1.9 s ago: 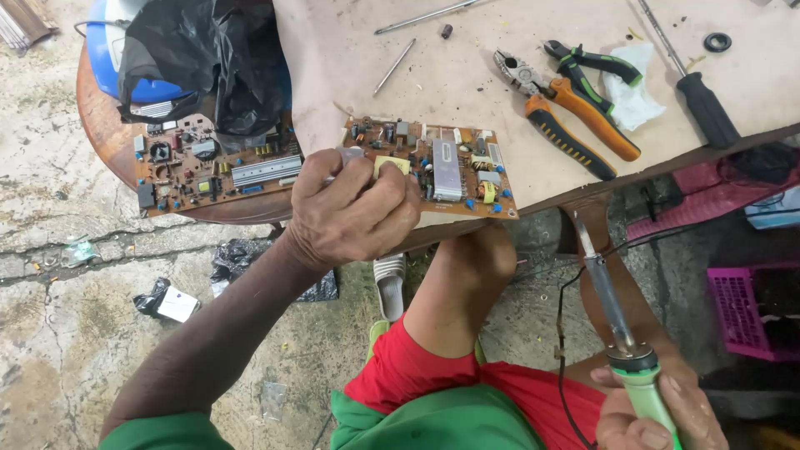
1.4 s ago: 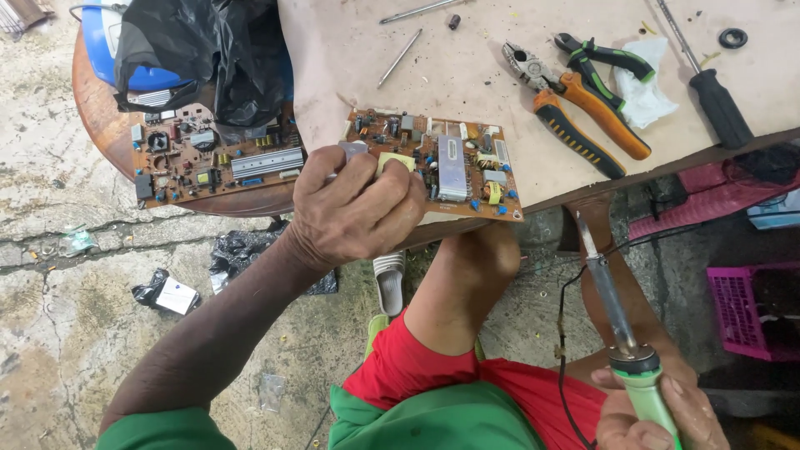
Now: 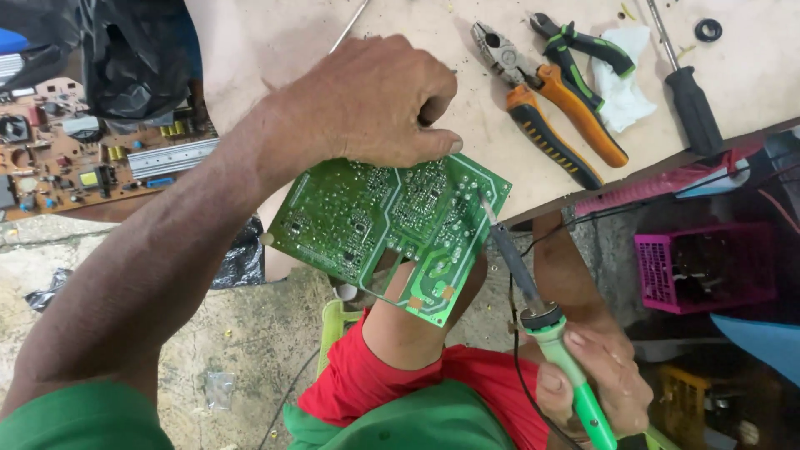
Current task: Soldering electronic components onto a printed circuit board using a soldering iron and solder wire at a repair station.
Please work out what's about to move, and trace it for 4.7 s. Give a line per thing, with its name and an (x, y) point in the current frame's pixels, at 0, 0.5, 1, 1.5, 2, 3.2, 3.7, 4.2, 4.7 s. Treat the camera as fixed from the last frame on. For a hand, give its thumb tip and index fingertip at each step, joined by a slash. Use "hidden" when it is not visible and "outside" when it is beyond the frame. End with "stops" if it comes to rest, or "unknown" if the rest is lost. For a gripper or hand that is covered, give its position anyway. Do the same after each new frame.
green-backed circuit board: (388, 225) (405, 202) (396, 207) (406, 182) (417, 139) (399, 149) stops
green-handled soldering iron: (539, 315) (566, 341) (576, 372) (675, 424) (645, 328) (544, 314) (546, 317) stops
left hand: (452, 145)/(412, 132) (316, 126)/(304, 113) (398, 305)/(377, 298) (382, 247)/(366, 232) (363, 204)/(367, 184) (372, 216)/(362, 192) (375, 219)/(366, 196) (383, 228)/(364, 199) (386, 232)/(366, 199)
right hand: (551, 367)/(574, 339) (581, 384)/(598, 361) (602, 428)/(611, 395) outside/(702, 448) (657, 398)/(680, 355) (556, 359)/(571, 334) (559, 359)/(574, 334) (554, 366)/(572, 340) (558, 360)/(575, 334)

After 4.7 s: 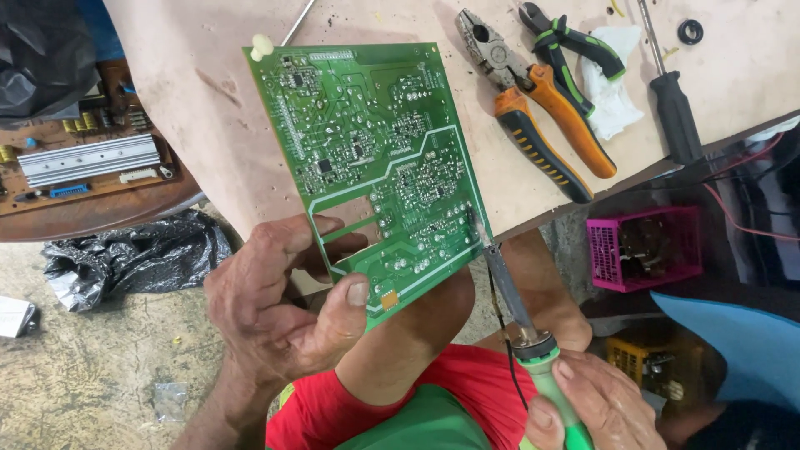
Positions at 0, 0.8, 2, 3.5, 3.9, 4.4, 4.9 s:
green-handled soldering iron: (532, 344) (532, 343) (556, 340) (544, 327) (549, 318) (553, 330) (539, 340)
left hand: (360, 275)/(334, 232) (368, 278)/(335, 231) (371, 277)/(339, 228) (340, 254)/(332, 221) stops
right hand: (543, 390)/(559, 361) (547, 391)/(559, 360) (590, 396)/(590, 332) (575, 377)/(580, 337) (593, 360)/(586, 322) (580, 377)/(584, 340) (547, 386)/(563, 357)

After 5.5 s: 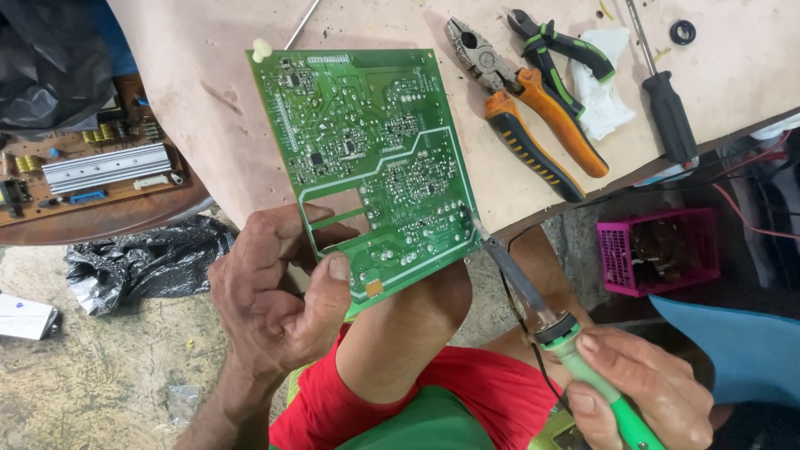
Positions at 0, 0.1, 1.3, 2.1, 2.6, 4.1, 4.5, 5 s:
green-handled soldering iron: (554, 328) (543, 332) (544, 318) (544, 317) (542, 317) (541, 316) (541, 317) (556, 324)
left hand: (339, 256)/(324, 223) (338, 256)/(325, 222) (309, 228)/(330, 193) (311, 228)/(326, 193) (311, 230)/(328, 195) (313, 228)/(332, 193) (316, 228)/(331, 194) (314, 229)/(324, 194)
right hand: (574, 377)/(582, 340) (548, 381)/(562, 353) (586, 366)/(582, 324) (585, 361)/(573, 351) (580, 360)/(550, 340) (582, 367)/(583, 318) (580, 367)/(580, 321) (587, 321)/(569, 385)

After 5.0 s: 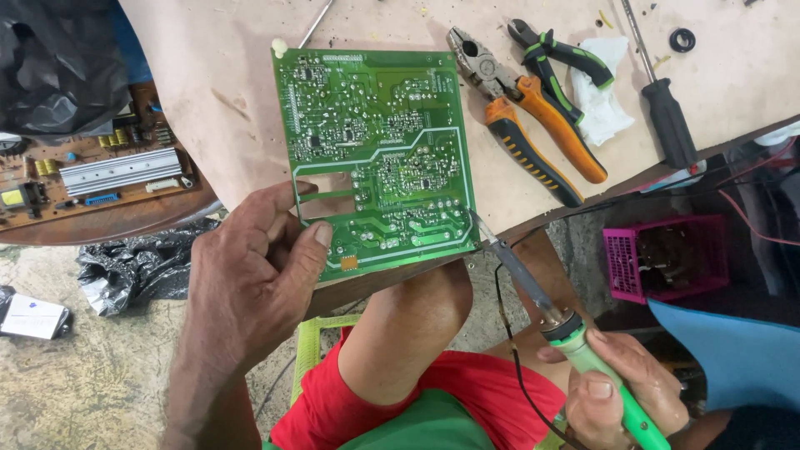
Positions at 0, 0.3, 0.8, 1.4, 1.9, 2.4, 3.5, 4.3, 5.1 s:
green-handled soldering iron: (560, 325) (552, 317) (557, 307) (543, 326) (534, 324) (529, 325) (534, 327) (533, 333) (559, 305)
right hand: (590, 322)/(573, 386) (591, 365)/(591, 317) (595, 343)/(587, 306) (564, 374)/(575, 335) (550, 375)/(558, 341) (543, 373)/(557, 338) (538, 386)/(538, 352) (538, 379)/(539, 359) (586, 358)/(587, 317)

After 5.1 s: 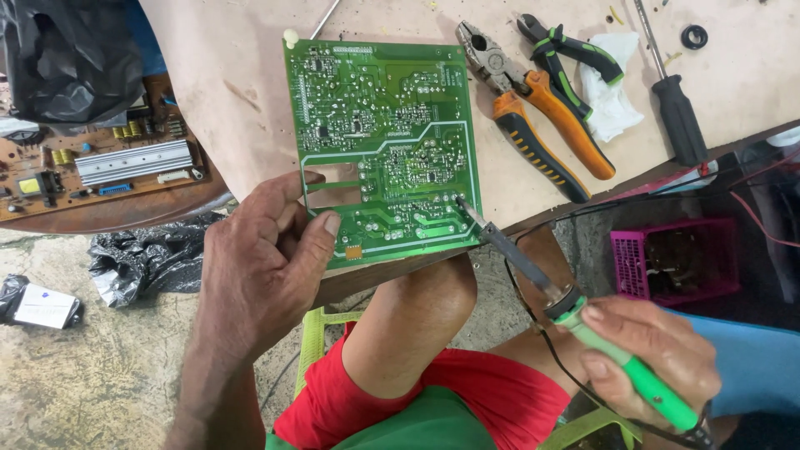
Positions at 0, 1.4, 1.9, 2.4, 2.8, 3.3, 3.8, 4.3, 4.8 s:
green-handled soldering iron: (562, 301) (572, 293) (552, 309) (535, 323) (534, 320) (539, 316) (538, 319) (534, 318) (558, 301)
right hand: (589, 354)/(590, 313) (601, 317)/(568, 322) (573, 354)/(580, 319) (555, 376)/(564, 337) (553, 369)/(562, 333) (567, 364)/(573, 322) (561, 366)/(568, 329) (560, 363)/(568, 329) (602, 320)/(569, 316)

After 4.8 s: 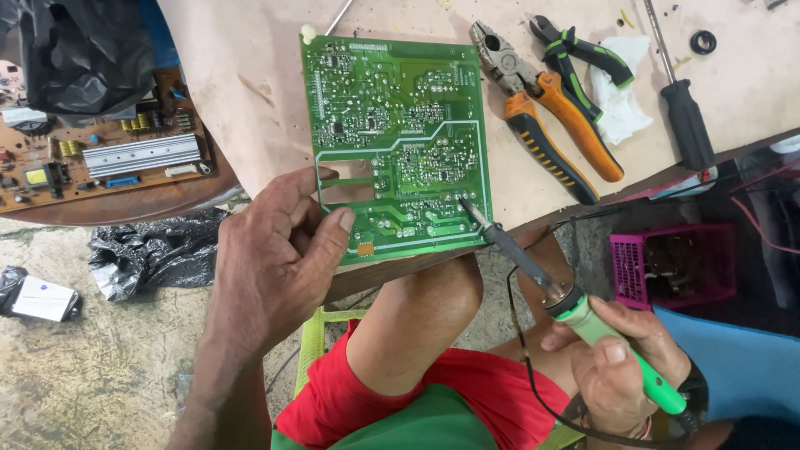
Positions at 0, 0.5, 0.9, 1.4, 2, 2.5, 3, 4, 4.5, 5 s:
green-handled soldering iron: (562, 301) (562, 301) (561, 311) (556, 312) (534, 321) (530, 322) stops
right hand: (606, 321)/(573, 316) (607, 336)/(594, 306) (592, 322)/(547, 346) (590, 313)/(543, 336) (554, 382)/(563, 328) (552, 323)/(526, 327) (551, 359)/(548, 329) (546, 369)/(554, 333) (546, 373)/(540, 336) (542, 379)/(553, 337)

